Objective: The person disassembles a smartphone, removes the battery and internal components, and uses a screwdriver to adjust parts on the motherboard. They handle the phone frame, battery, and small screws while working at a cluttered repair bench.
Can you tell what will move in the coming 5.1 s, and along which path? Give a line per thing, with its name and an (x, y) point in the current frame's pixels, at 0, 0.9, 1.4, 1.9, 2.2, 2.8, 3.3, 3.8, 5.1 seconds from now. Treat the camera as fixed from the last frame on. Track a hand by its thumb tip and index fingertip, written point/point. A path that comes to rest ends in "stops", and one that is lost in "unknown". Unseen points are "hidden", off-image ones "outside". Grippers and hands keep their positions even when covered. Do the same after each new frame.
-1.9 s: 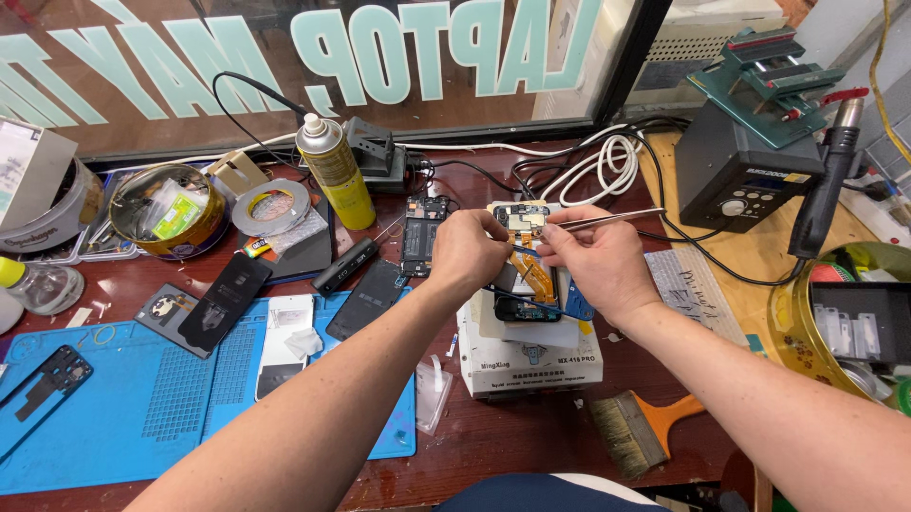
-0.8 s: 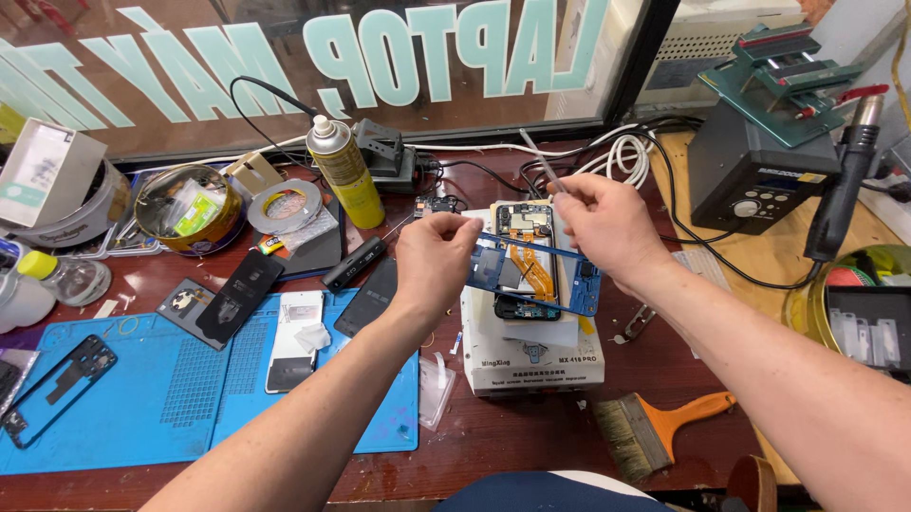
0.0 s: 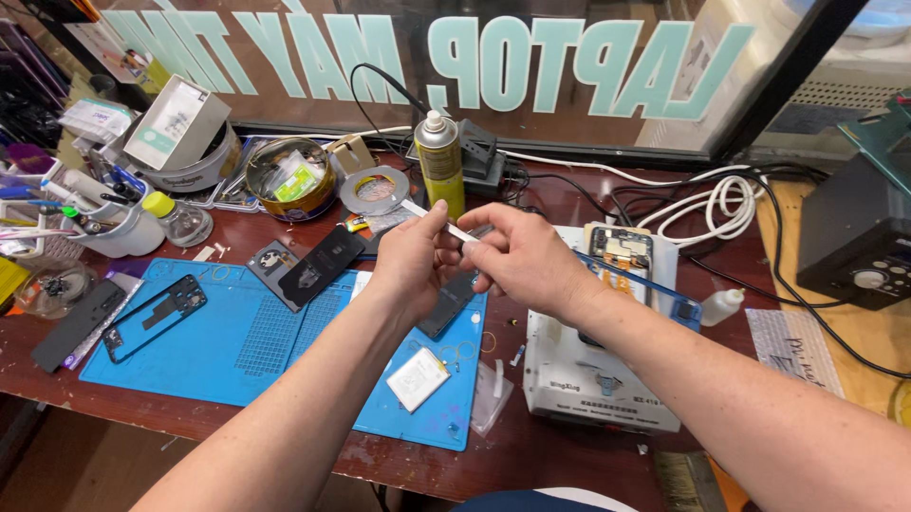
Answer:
slim metal scalpel: (444, 225) (286, 310) (295, 325) stops
orange screen protector film: hidden hidden hidden hidden hidden (371, 232) (386, 233) (392, 209) (546, 191)
glossy black phone glass panel: (322, 265) (322, 265) (310, 260) (300, 271) stops
left hand: (442, 203)/(449, 227) (246, 286)/(248, 285) (265, 268)/(276, 265) (340, 232)/(361, 220) (354, 242)/(371, 235) (372, 223)/(374, 249) (362, 234)/(367, 236) (373, 171)/(377, 202) (580, 232)/(588, 229)
right hand: (470, 253)/(463, 234) (308, 331)/(312, 322) (371, 240)/(371, 244) (404, 251)/(400, 252) (395, 246)/(396, 249) (342, 236)/(342, 242) (416, 231)/(433, 218) (420, 220)/(426, 212) (760, 359)/(769, 358)

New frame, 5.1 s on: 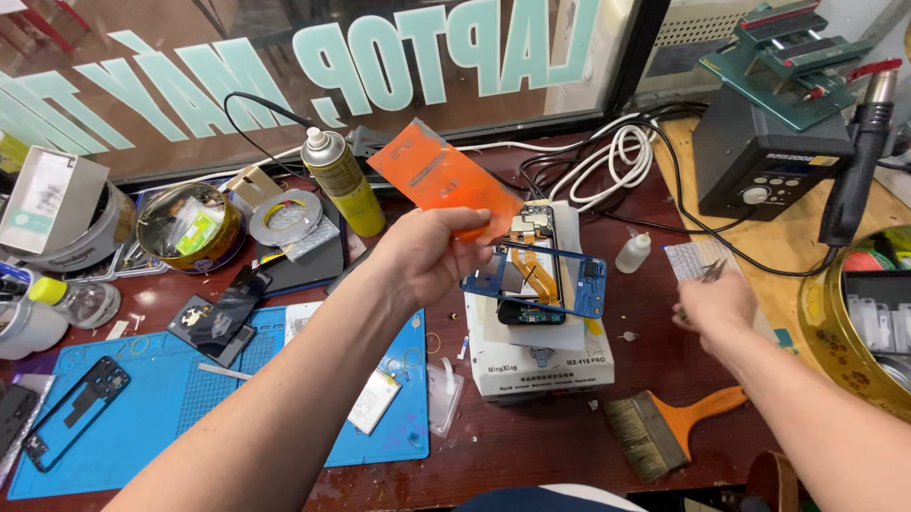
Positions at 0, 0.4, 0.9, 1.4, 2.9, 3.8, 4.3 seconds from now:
orange screen protector film: (441, 178) (421, 161) (367, 197) (388, 189) (356, 212) stops
small metal thread snips: (709, 276) (635, 133) (465, 248) (491, 184) (446, 249) stops
left hand: (484, 210)/(494, 205) (468, 186)/(476, 186) (416, 197)/(422, 201) (435, 229)/(437, 225) (407, 210)/(407, 210) stops
right hand: (691, 285)/(699, 283) (621, 163)/(612, 140) (454, 208)/(454, 221) (463, 200)/(470, 196) (443, 221)/(432, 231) (439, 217)/(426, 221) (440, 219)/(434, 216)

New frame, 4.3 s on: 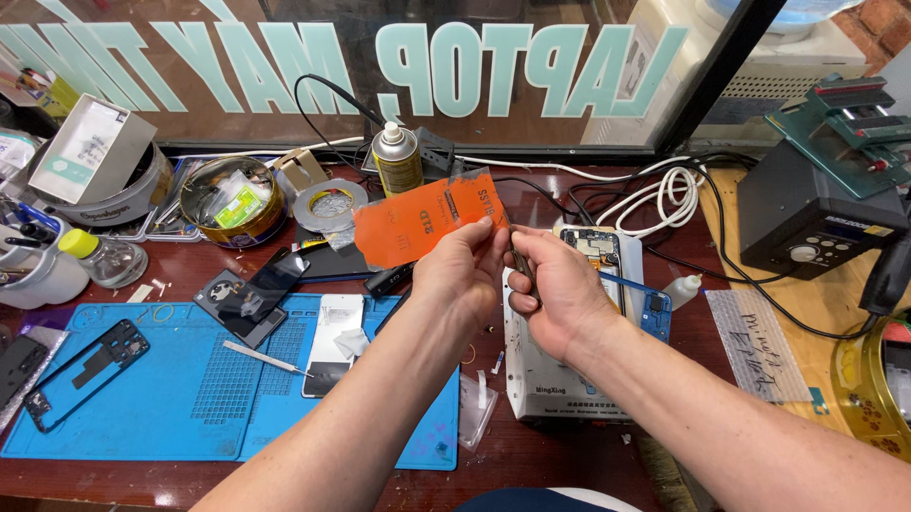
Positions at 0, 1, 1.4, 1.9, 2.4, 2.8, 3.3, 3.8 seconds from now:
orange screen protector film: (428, 219) (433, 227) (441, 181) (470, 182) (466, 185) (491, 196) (457, 245) (457, 245)
small metal thread snips: (521, 263) (522, 267) (526, 261) (535, 260) (549, 252) (540, 194) (495, 223) (593, 249)
left hand: (479, 218)/(477, 222) (483, 232)/(481, 235) (464, 215)/(464, 220) (491, 228)/(496, 220) (487, 232)/(493, 224) (445, 250)/(441, 229) (453, 236)/(449, 216) (537, 245)/(545, 215)
right hand: (520, 237)/(510, 232) (519, 242)/(510, 234) (520, 239)/(517, 252) (524, 240)/(520, 250) (539, 207)/(523, 236) (507, 213)/(512, 213) (467, 239)/(468, 241) (600, 226)/(566, 246)

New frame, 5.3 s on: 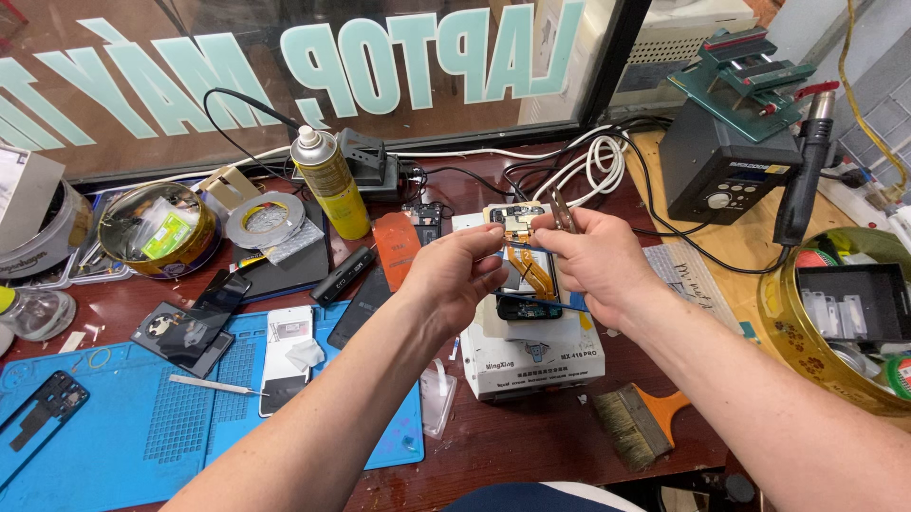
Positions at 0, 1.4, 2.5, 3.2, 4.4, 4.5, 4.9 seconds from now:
small metal thread snips: (562, 215) (525, 212) (450, 249) (453, 250) (461, 255) stops
left hand: (497, 229)/(499, 229) (496, 251)/(495, 240) (401, 227)/(412, 231) (415, 226)/(423, 234) (421, 232)/(431, 238) stops
right hand: (538, 233)/(533, 225) (507, 236)/(505, 229) (442, 234)/(443, 247) (448, 238)/(452, 248) (459, 249)/(462, 256) stops

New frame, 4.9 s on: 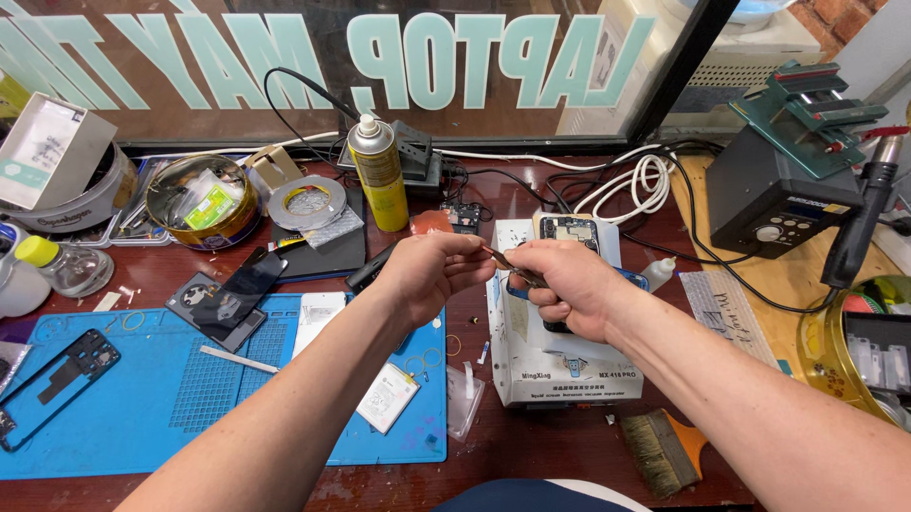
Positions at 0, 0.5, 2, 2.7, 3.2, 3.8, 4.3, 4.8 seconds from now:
small metal thread snips: (512, 266) (509, 266) (538, 212) (516, 237) (510, 252) (539, 257) (577, 286) (576, 284)
left hand: (472, 237)/(479, 246) (474, 238)/(481, 248) (487, 241)/(497, 230) (494, 241)/(498, 218) (497, 247)/(506, 228) (524, 257)/(536, 244) (563, 278)/(572, 267) (561, 280)/(573, 266)
right hand: (510, 256)/(514, 267) (510, 260)/(507, 267) (506, 242)/(511, 219) (530, 243)/(512, 242) (518, 247)/(506, 254) (548, 260)/(540, 273) (587, 285)/(587, 307) (582, 280)/(585, 301)

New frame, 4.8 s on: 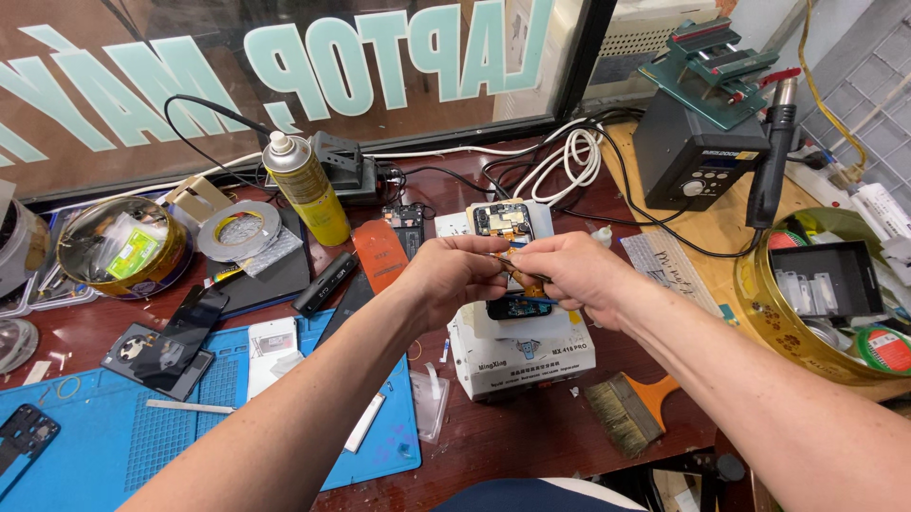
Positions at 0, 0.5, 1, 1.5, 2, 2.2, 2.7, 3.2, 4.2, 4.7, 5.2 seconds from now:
small metal thread snips: (510, 265) (509, 267) (531, 240) (533, 223) (532, 223) (537, 215) (531, 220) (526, 233) (517, 229) (514, 233) (523, 218)
left hand: (496, 262)/(508, 247) (496, 264)/(506, 250) (493, 256)/(501, 246) (500, 261)/(511, 249) (497, 259)/(508, 239) (493, 254)/(501, 234) (491, 246)/(495, 233) (498, 248)/(494, 229) (487, 237)/(489, 234) (490, 239)/(484, 240) (503, 235)/(486, 244)
right hand: (514, 259)/(521, 280) (511, 261)/(510, 275) (520, 257)/(518, 259) (508, 250)/(514, 237) (510, 246)/(513, 238) (514, 236)/(513, 217) (505, 242)/(506, 215) (508, 250)/(508, 251) (512, 238)/(513, 232) (515, 243)/(511, 231) (512, 233)/(518, 231)

